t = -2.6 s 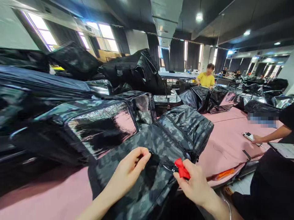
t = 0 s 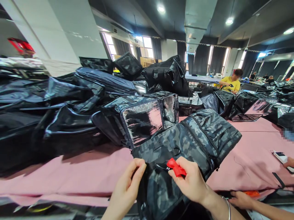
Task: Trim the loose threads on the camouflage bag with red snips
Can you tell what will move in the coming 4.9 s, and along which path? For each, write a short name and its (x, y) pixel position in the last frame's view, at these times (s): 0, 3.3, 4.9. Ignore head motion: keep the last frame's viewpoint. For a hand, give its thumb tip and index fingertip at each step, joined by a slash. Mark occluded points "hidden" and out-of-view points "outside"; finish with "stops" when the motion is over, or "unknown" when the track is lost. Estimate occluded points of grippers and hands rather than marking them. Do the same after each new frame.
camouflage bag: (184, 153) (191, 139) (180, 180)
red thread snips: (174, 167) hidden (232, 187)
left hand: (145, 166)/(145, 170) (195, 161)/(193, 163) outside

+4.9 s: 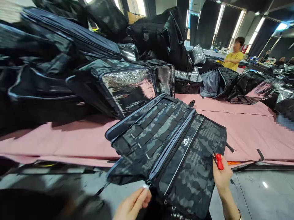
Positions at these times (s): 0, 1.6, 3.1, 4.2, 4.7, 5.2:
camouflage bag: (170, 153) (180, 143) (179, 146) (193, 152) stops
red thread snips: (219, 161) (217, 176) (195, 134) (168, 160) (166, 163) (165, 162)
left hand: (149, 190)/(151, 200) (172, 148)/(177, 142) (151, 175)/(156, 168) (150, 160)/(147, 170) stops
right hand: (214, 161)/(215, 156) (211, 173)/(212, 180) (188, 134)/(188, 137) (174, 159)/(164, 161) (171, 160)/(162, 162) (171, 160)/(162, 161)

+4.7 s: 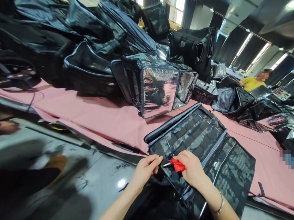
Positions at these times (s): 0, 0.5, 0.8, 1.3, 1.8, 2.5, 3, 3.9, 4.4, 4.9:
red thread snips: (176, 165) (176, 164) (176, 164) (183, 152) (175, 153) (171, 157) (172, 158) (162, 180) (157, 183) (172, 185)
left hand: (164, 157)/(156, 168) (164, 157)/(157, 167) (163, 157)/(157, 168) (165, 158)/(159, 163) (141, 153)/(142, 149) (141, 159)/(140, 161) (161, 164)/(161, 161) (152, 164)/(154, 168) (152, 165)/(154, 168) (152, 162)/(156, 161)
right hand: (181, 163)/(172, 162) (181, 164)/(173, 162) (182, 165)/(173, 164) (173, 160)/(172, 150) (170, 157)/(168, 158) (167, 164)/(167, 163) (166, 165)/(166, 165) (172, 183)/(166, 174) (168, 178)/(163, 168) (169, 189)/(169, 180)

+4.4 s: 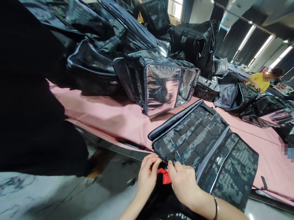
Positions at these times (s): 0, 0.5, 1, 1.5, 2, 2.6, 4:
red thread snips: (164, 176) (179, 178) (193, 169) (181, 162) (176, 160) (167, 162) (173, 163)
left hand: (159, 160)/(161, 163) (159, 157)/(163, 156) (154, 161)/(154, 160) (156, 166)/(157, 161) (159, 166)/(153, 156) (162, 168)/(156, 159) (153, 166)/(151, 158)
right hand: (174, 172)/(169, 163) (177, 182)/(176, 174) (187, 171)/(186, 172) (168, 167)/(170, 166) (166, 161)/(169, 165) (168, 162)/(163, 165) (166, 166)/(167, 161)

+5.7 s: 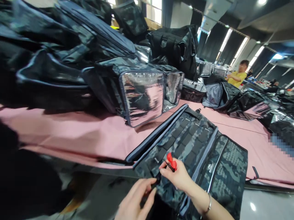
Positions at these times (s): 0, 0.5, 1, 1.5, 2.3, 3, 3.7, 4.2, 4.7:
camouflage bag: (195, 165) (198, 158) (200, 157) (197, 162) (193, 169) (191, 172) (194, 173) (193, 175) (195, 172)
red thread snips: (171, 162) (199, 179) (199, 157) (199, 137) (200, 163) (196, 161) (200, 168) (197, 167) (205, 156)
left hand: (156, 192)/(156, 184) (189, 133)/(191, 129) (192, 126)/(193, 124) (190, 141)/(186, 144) (181, 147)/(175, 151) (182, 147)/(177, 153) (183, 150)/(177, 155) (184, 151)/(178, 156) (184, 150)/(180, 153)
right hand: (159, 172)/(160, 171) (188, 173)/(188, 176) unknown

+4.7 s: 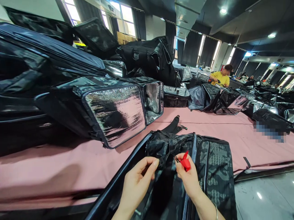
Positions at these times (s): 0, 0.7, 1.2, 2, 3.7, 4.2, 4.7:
camouflage bag: (174, 182) (173, 181) (172, 178) (171, 181) (179, 179) stops
red thread snips: (184, 162) (184, 160) (181, 154) (175, 161) (200, 144) (189, 151) (188, 150)
left hand: (159, 162)/(158, 166) (157, 164)/(162, 159) (169, 146)/(169, 148) (168, 151)/(170, 152) (171, 147)/(169, 146) (168, 142)/(169, 142) (155, 142)/(154, 146)
right hand: (174, 165)/(175, 160) (174, 157)/(173, 162) (177, 154)/(178, 153) (175, 160)/(176, 155) (194, 144)/(194, 143) (184, 151)/(185, 147) (183, 151)/(185, 147)

